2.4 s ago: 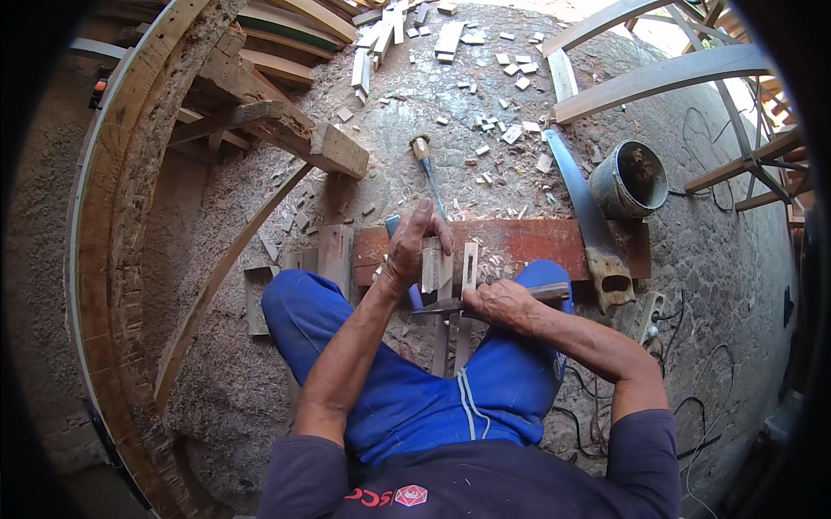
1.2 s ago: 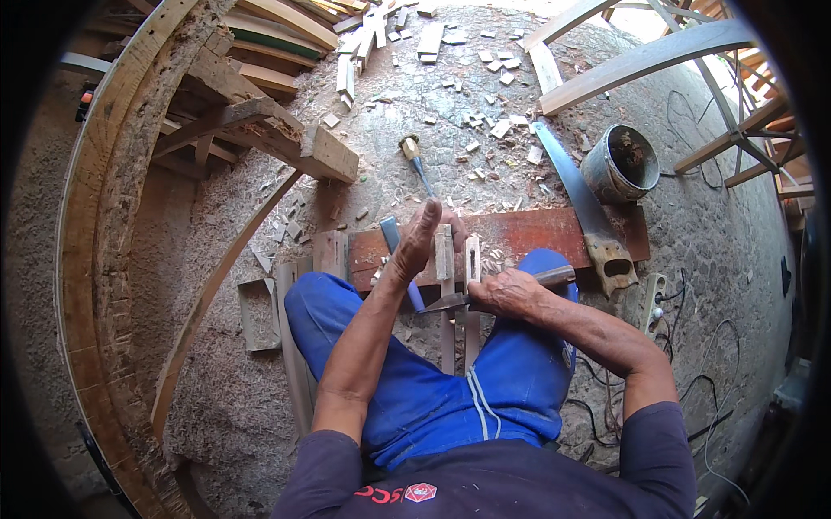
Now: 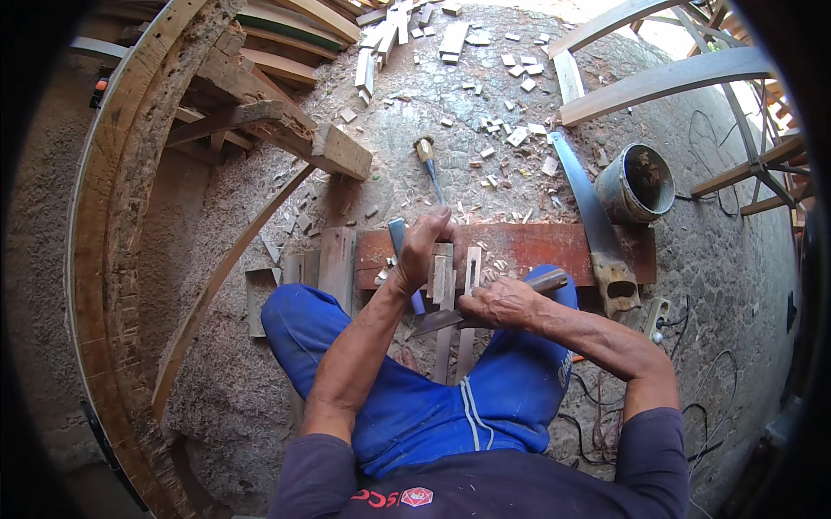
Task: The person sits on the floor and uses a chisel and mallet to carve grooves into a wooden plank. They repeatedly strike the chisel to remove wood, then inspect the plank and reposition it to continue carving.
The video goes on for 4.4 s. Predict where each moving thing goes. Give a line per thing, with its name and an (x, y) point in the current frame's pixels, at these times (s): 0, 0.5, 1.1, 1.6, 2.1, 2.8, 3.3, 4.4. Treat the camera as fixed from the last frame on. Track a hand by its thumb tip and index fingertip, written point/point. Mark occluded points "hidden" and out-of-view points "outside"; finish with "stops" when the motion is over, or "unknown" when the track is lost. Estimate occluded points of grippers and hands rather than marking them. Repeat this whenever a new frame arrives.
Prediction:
hatchet with wooden handle: (480, 308) (486, 301) (484, 300) (483, 302) (502, 315) (548, 299) (554, 295) (539, 299)
short wooden board with tenons: (443, 270) (438, 274) (436, 229) (403, 168) (349, 256) (347, 269) stops
wide chisel with blue handle: (408, 266) (408, 266) (408, 266) (408, 266) (408, 266) (395, 248) (401, 241) (416, 239)
left hand: (439, 210)/(452, 264) (441, 206)/(453, 264) (432, 149)/(446, 192) (347, 100)/(368, 124) (398, 279)/(395, 274) (409, 242)/(404, 237) (405, 199)/(399, 216) (429, 202)/(429, 228)
right hand: (473, 317)/(476, 310) (479, 312)/(481, 305) (472, 303)/(478, 296) (478, 305)/(481, 297) (487, 324)/(506, 312) (535, 283)/(536, 294) (546, 274)/(544, 290) (519, 299)/(530, 293)

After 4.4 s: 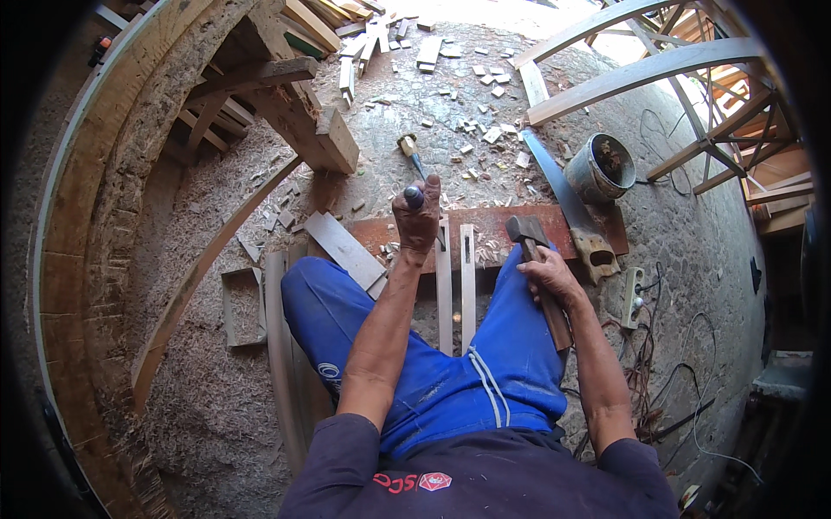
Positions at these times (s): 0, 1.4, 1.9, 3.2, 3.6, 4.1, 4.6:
hatchet with wooden handle: (538, 265) (471, 206) (484, 186) (475, 162) (484, 145) (485, 205) (516, 216)
wide chisel with blue handle: (423, 211) hidden hidden (449, 194) (452, 195) (440, 197) (428, 200)
left hand: (433, 178)/(431, 204) (435, 199)/(432, 186) (450, 183)/(447, 179) (471, 190)/(470, 188) (474, 188)/(470, 201) (475, 224)/(465, 227) (450, 179)/(442, 205)
right hand: (520, 267)/(527, 262) (497, 219)/(483, 196) (499, 209)/(495, 178) (492, 190)/(488, 175) (496, 199)/(490, 176) (495, 218)/(490, 201) (502, 230)/(503, 205)

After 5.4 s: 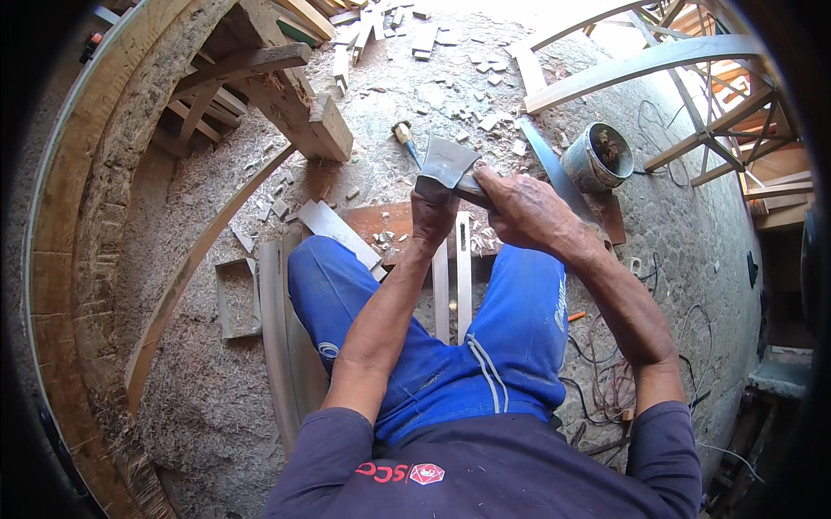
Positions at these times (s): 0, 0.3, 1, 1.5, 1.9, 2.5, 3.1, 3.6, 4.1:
hatchet with wooden handle: (476, 191) (474, 194) (504, 209) (530, 222) (484, 167) (538, 242) stops
wide chisel with blue handle: hidden hidden (417, 209) (424, 194) (436, 194) (423, 161) (385, 193) stops
narrow chisel with mushroomed wooden handle: (410, 147) (410, 147) (410, 147) (410, 147) (410, 147) (410, 147) (410, 147) (427, 130) (414, 167)
left hand: (463, 186)/(458, 178) (472, 192)/(470, 176) (447, 196)/(437, 218) (445, 175)/(438, 197) (461, 184)/(456, 191) (433, 161)/(419, 164) (425, 171)/(400, 168) (435, 150)/(430, 144) (442, 160)/(434, 163)
right hand: (495, 203)/(488, 184) (500, 209)/(495, 192) (492, 229)/(497, 202) (506, 239)/(510, 215) (490, 207)/(490, 179) (527, 254)/(540, 241) (522, 255)/(536, 244) (526, 253)/(541, 241) (522, 248)/(538, 239)

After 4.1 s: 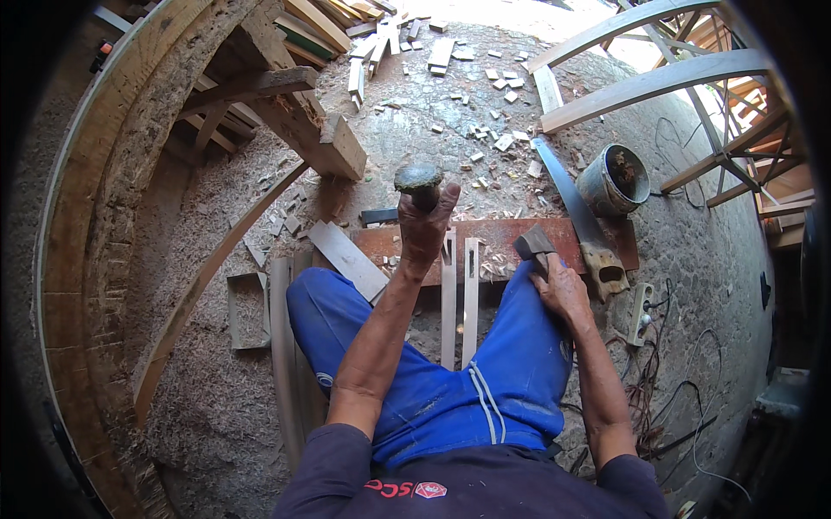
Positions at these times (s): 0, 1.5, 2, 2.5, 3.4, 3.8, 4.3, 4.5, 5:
hatchet with wooden handle: (545, 265) (486, 215) (501, 244) (545, 302) (512, 311) (472, 216) (473, 129) (481, 153) (469, 135)
narrow chisel with mushroomed wooden handle: (423, 197) (448, 230) (440, 239) (427, 190) (436, 277) (440, 232) (443, 189) (450, 197) (441, 190)
left hand: (453, 187)/(445, 189) (480, 224)/(473, 213) (475, 231)/(469, 216) (472, 178)/(449, 191) (475, 277)/(471, 268) (460, 174)/(456, 165) (465, 156)/(463, 157) (474, 166)/(470, 162) (455, 154)/(449, 153)
right hand: (532, 275)/(550, 266) (504, 235)/(504, 203) (510, 276)/(516, 249) (522, 318)/(530, 298) (512, 322)/(521, 298) (494, 236)/(495, 221) (500, 157)/(492, 140) (506, 166)/(497, 154) (489, 153)/(480, 138)

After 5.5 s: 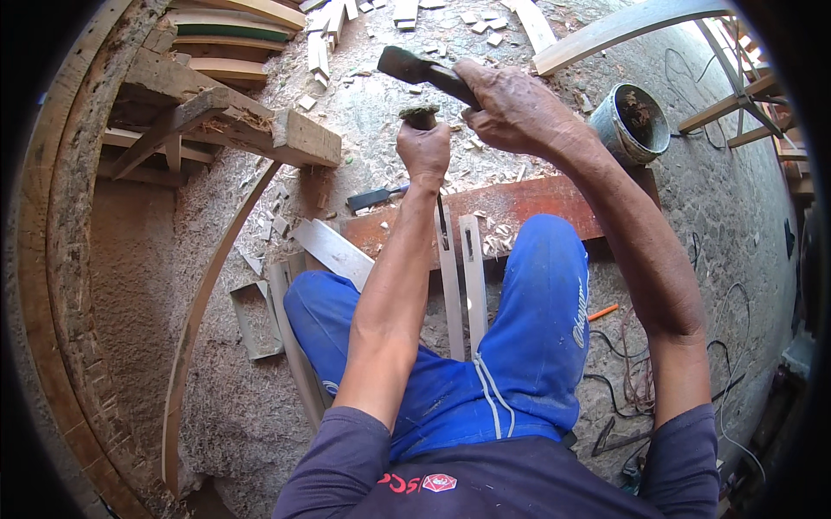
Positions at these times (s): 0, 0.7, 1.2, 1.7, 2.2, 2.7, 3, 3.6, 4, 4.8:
hatchet with wooden handle: (454, 84) (553, 221) (541, 216) (545, 210) (545, 209) (546, 208) (546, 207) (547, 210) (548, 207) (557, 205)
narrow chisel with mushroomed wooden handle: (430, 166) (449, 155) (430, 143) (391, 150) (390, 217) (440, 199) (443, 185) (440, 170) (440, 167) (451, 154)
left hand: (440, 121)/(433, 122) (455, 123)/(446, 124) (440, 141)/(430, 147) (448, 131)/(439, 144) (442, 183)/(437, 193) (479, 155)/(468, 165) (465, 136)/(458, 140) (448, 129)/(441, 134) (444, 129)/(436, 134) (450, 115)/(426, 121)
right hand: (474, 105)/(470, 85) (553, 244)/(562, 225) (542, 233)/(553, 220) (547, 229)/(559, 216) (547, 227)/(560, 215) (545, 228)/(559, 216) (544, 232)/(560, 218) (543, 222)/(558, 212) (542, 224)/(558, 214) (549, 223)/(565, 215)

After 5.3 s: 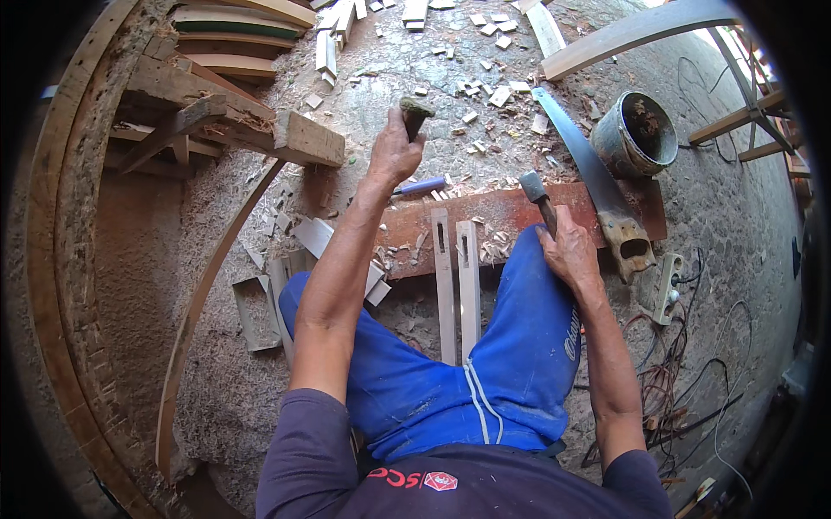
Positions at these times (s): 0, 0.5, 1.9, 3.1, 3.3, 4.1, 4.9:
hatchet with wooden handle: (547, 214) (556, 208) (481, 261) (530, 264) (529, 262) (446, 234) (385, 200)
short wooden board with tenons: (338, 256) (339, 268) (399, 320) (379, 295) (379, 278) hidden (396, 258)
narrow chisel with mushroomed wooden handle: (408, 136) (386, 202) stops
left hand: (425, 138)/(406, 119) (352, 213)/(320, 212) (411, 263)/(424, 248) (396, 240)/(378, 201) (393, 236)/(382, 205) (455, 223)/(450, 208) (442, 224)/(418, 192)
right hand: (541, 229)/(557, 220) (547, 225)/(564, 216) (461, 281)/(471, 257) (521, 245)/(523, 246) (518, 246)/(519, 246) (485, 260)/(466, 231) (448, 247)/(393, 189)

